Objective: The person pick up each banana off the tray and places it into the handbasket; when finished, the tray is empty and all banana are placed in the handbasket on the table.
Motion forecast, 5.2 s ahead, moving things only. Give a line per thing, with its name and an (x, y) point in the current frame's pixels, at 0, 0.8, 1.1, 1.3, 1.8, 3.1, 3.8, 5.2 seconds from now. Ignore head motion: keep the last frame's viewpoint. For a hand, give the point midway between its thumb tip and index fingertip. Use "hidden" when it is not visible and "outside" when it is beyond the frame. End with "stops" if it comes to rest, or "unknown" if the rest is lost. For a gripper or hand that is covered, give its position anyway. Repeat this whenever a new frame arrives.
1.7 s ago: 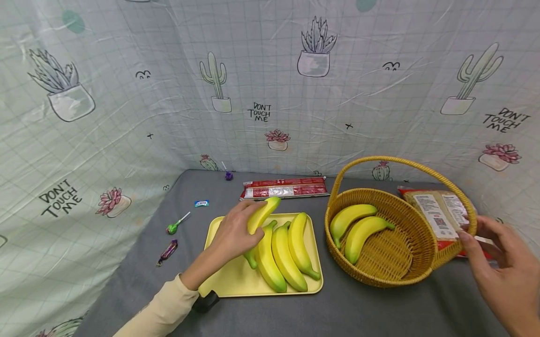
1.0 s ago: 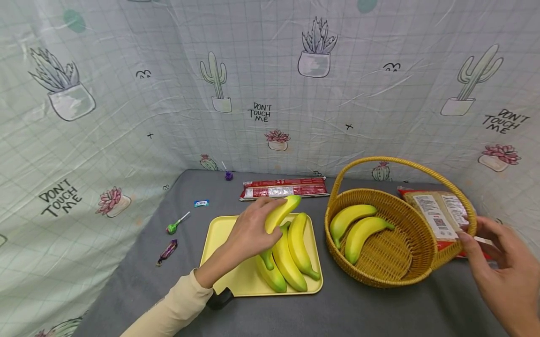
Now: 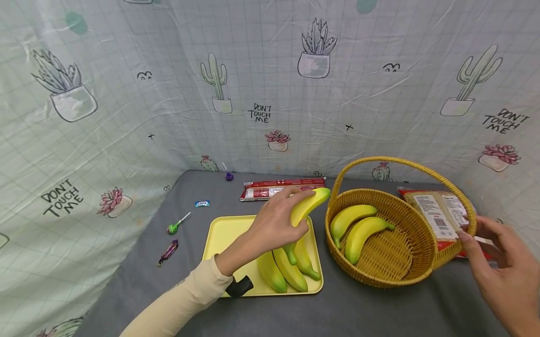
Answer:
yellow banana: (297, 215) (331, 213) (342, 215) (353, 216) (367, 218) (381, 240) stops
left hand: (308, 207) (342, 207) (354, 209) (364, 211) (382, 213) (400, 233) (381, 226) (314, 219)

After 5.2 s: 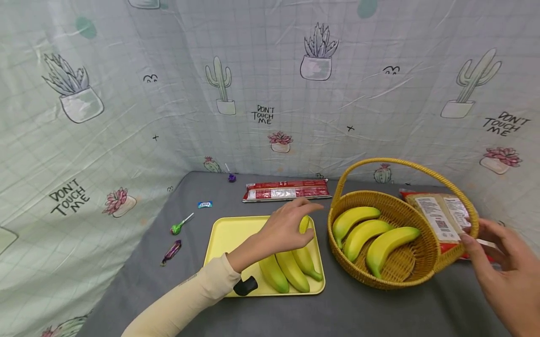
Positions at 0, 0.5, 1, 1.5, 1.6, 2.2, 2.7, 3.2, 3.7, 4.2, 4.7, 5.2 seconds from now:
yellow banana: (268, 264) (268, 264) (268, 264) (268, 258) (268, 258) (265, 257) (256, 252) (253, 251) (253, 248) (255, 241) (260, 235) (271, 226)
left hand: (316, 219) (292, 219) (279, 228) (274, 238) (274, 238) (269, 239) (262, 236) (260, 237) (257, 235) (260, 228) (267, 222) (279, 214)

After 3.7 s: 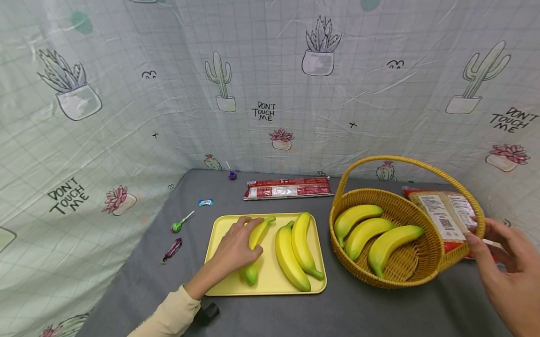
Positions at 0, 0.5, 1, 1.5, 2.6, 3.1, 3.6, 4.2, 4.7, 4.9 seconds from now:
yellow banana: (253, 247) (255, 240) (261, 234) (272, 225) (300, 220) (315, 219) (334, 223) (352, 220) (360, 214) (361, 213)
left hand: (258, 233) (261, 227) (268, 221) (280, 212) (311, 209) (328, 209) (347, 214) (367, 213) (377, 207) (379, 206)

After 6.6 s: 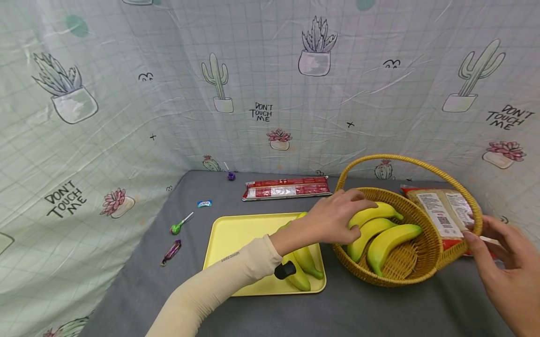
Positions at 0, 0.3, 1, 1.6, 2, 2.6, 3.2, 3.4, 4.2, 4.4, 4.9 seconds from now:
yellow banana: (289, 259) (289, 259) (289, 259) (289, 259) (287, 256) (284, 256) (268, 257) (267, 255) (262, 251) (260, 250) (262, 245)
left hand: (366, 217) (347, 215) (303, 213) (294, 231) (293, 237) (289, 240) (275, 240) (274, 240) (268, 237) (268, 236) (270, 232)

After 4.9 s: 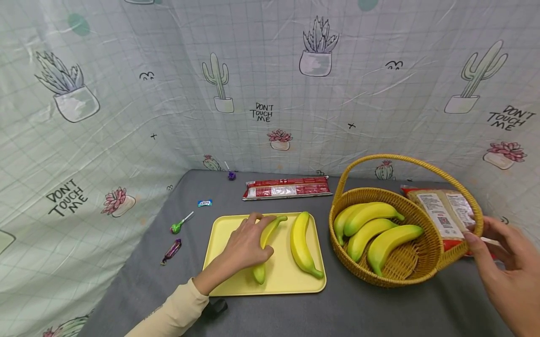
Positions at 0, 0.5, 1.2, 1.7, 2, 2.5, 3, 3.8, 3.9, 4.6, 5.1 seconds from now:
yellow banana: (262, 245) (271, 242) (289, 237) (303, 235) (316, 234) (336, 230) (351, 228) (376, 230) (377, 229) (374, 233) (374, 233)
left hand: (271, 232) (279, 230) (300, 225) (316, 223) (328, 224) (350, 221) (363, 219) (391, 223) (393, 224) (380, 224) (357, 222)

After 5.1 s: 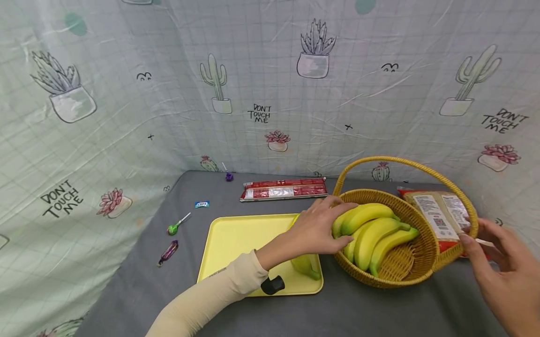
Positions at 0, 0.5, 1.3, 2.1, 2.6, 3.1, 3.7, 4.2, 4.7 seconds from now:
yellow banana: (301, 261) (301, 261) (301, 261) (300, 247) (294, 245) (288, 241) (284, 238) (283, 231) (284, 223)
left hand: (355, 223) (317, 225) (302, 231) (307, 238) (296, 237) (291, 234) (285, 232) (286, 224) (288, 216)

